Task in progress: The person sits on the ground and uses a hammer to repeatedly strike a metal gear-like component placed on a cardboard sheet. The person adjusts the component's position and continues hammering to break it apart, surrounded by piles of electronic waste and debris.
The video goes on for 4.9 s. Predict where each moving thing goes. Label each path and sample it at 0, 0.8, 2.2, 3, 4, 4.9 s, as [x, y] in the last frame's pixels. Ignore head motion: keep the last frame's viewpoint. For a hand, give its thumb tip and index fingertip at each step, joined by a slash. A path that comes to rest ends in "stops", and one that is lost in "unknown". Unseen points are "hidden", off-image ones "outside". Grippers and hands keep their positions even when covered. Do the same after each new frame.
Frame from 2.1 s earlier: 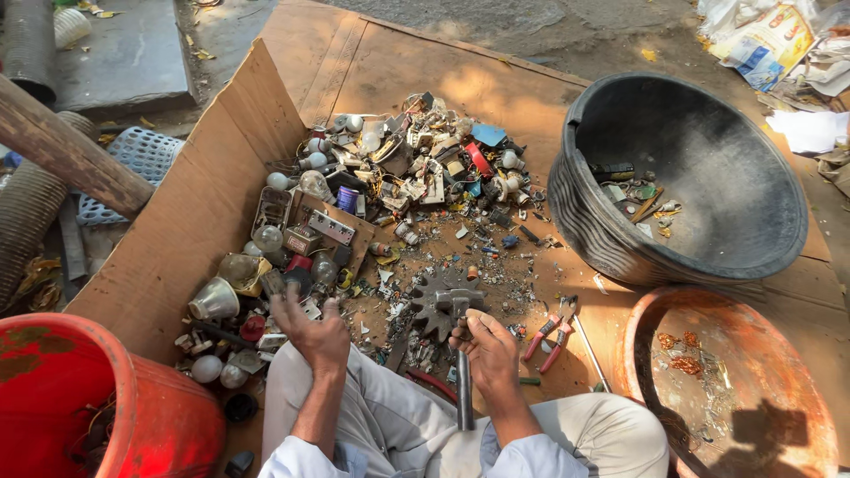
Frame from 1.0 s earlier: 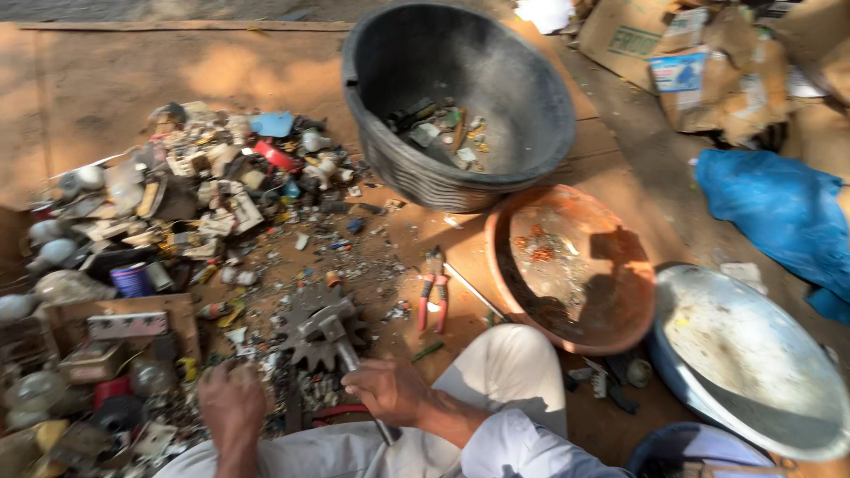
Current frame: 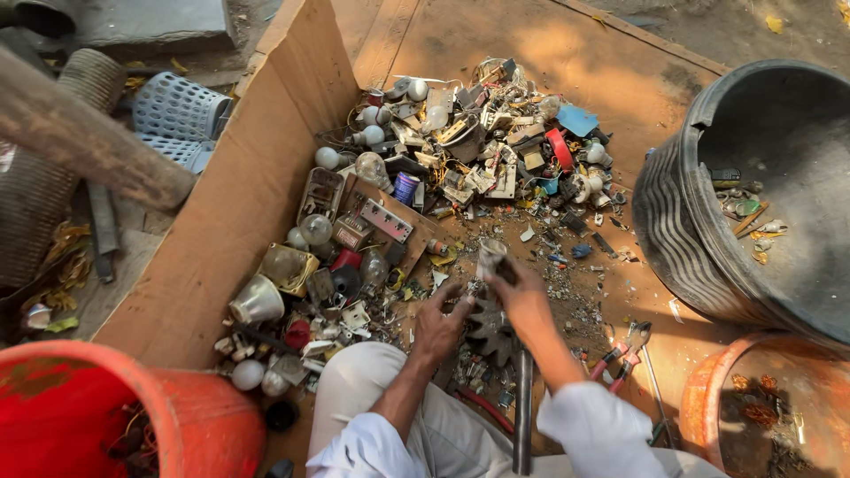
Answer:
metal-handled hammer: [525, 378] [528, 382] [521, 358] [531, 409] [544, 447] [530, 431]
small white plastic electrical component: [489, 260] [480, 320] [471, 314] [491, 313] hidden [522, 401]
left hand: [468, 303]/[461, 289] [467, 328]/[467, 310] [474, 330]/[468, 312] [483, 333]/[479, 306] [484, 358]/[494, 383] [476, 342]/[481, 362]
right hand: [485, 279]/[491, 264] [527, 367]/[510, 380] [508, 368]/[528, 362] [521, 391]/[518, 408] [514, 425]/[513, 409] [525, 417]/[525, 413]

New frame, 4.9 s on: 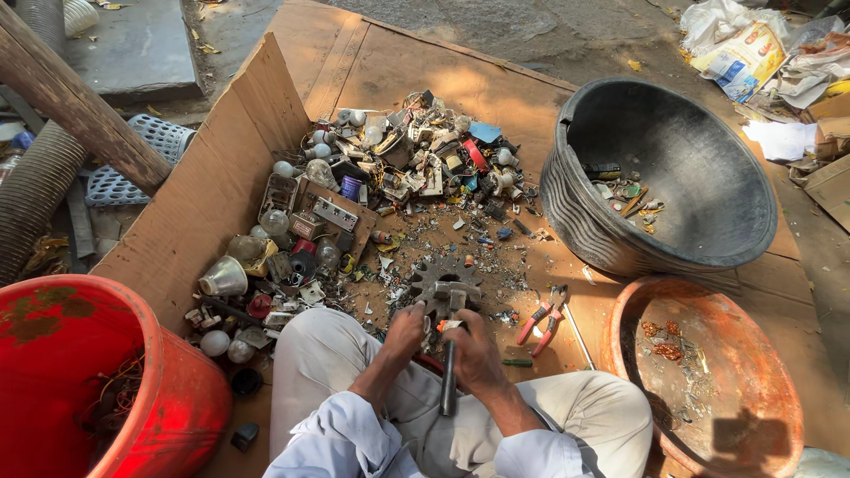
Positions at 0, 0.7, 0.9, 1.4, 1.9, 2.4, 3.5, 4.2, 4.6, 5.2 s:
metal-handled hammer: [452, 339] [452, 337] [454, 338] [453, 338] [450, 338] [452, 338] [459, 324] [524, 306] [477, 275] [520, 282]
small white plastic electrical component: [449, 325] [453, 334] [451, 329] [439, 326] [445, 323] [450, 335] [423, 283] stops
left hand: [418, 299]/[425, 320] [455, 324]/[440, 326] [450, 319]/[439, 325] [429, 305]/[432, 332] [431, 303]/[430, 322] [444, 312]/[435, 328] [421, 296]/[417, 268] [419, 301]/[404, 268] [420, 299]/[403, 268] [422, 294]/[411, 272]
right hand: [454, 341]/[450, 331] [469, 313]/[453, 335] [465, 317]/[447, 332] [439, 335]/[441, 315] [441, 332]/[445, 314] [455, 320]/[442, 318] [452, 318]/[451, 329] [489, 308]/[486, 310] [463, 299]/[474, 299] [488, 297]/[487, 303]

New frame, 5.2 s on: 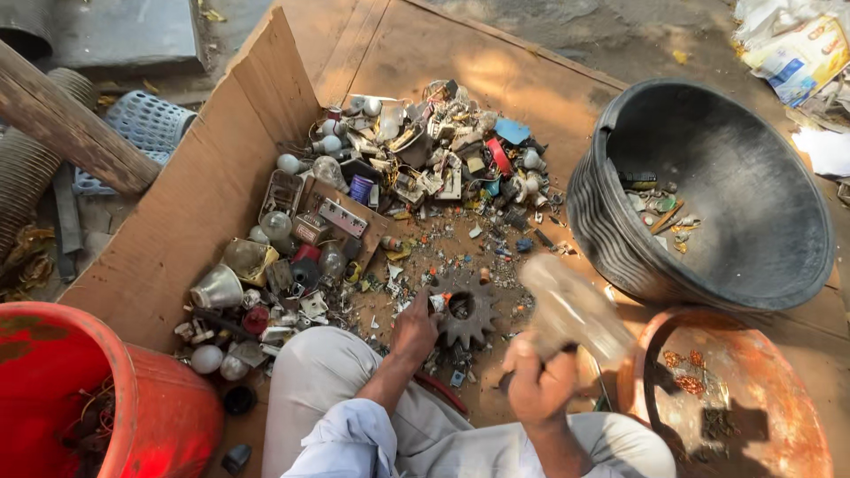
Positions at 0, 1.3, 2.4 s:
metal-handled hammer: [558, 332] [487, 344] [506, 335]
left hand: [438, 318]/[428, 292] [429, 302]/[416, 293] [422, 299]/[419, 302]
right hand: [520, 347]/[517, 350] [474, 348]/[481, 356] [486, 349]/[495, 341]

